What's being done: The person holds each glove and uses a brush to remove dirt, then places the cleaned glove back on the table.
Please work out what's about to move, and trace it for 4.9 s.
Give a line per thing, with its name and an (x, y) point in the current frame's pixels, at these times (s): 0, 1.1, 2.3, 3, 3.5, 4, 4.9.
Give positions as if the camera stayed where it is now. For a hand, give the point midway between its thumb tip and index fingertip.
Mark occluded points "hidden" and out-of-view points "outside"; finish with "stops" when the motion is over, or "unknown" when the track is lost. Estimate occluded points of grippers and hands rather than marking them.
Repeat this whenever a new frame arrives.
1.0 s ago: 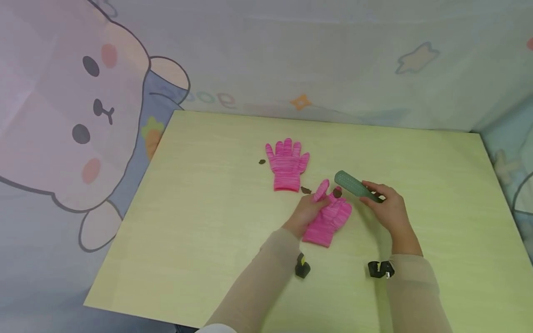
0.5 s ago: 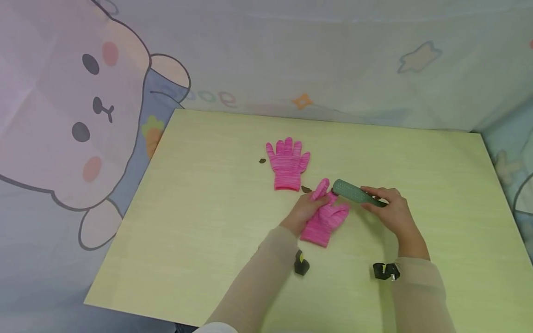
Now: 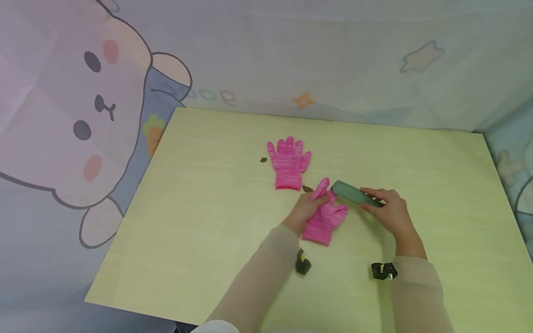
pink knit glove: (325, 216) (324, 216) (325, 215) (325, 215) (325, 215) (329, 200) (346, 163)
green cleaning brush: (356, 194) (352, 194) (355, 195) (357, 196) (356, 196) (379, 189) (387, 154)
left hand: (324, 195) (322, 196) (321, 196) (320, 195) (321, 195) (322, 177) (320, 150)
right hand: (354, 195) (350, 195) (353, 197) (354, 197) (353, 196) (351, 191) (356, 156)

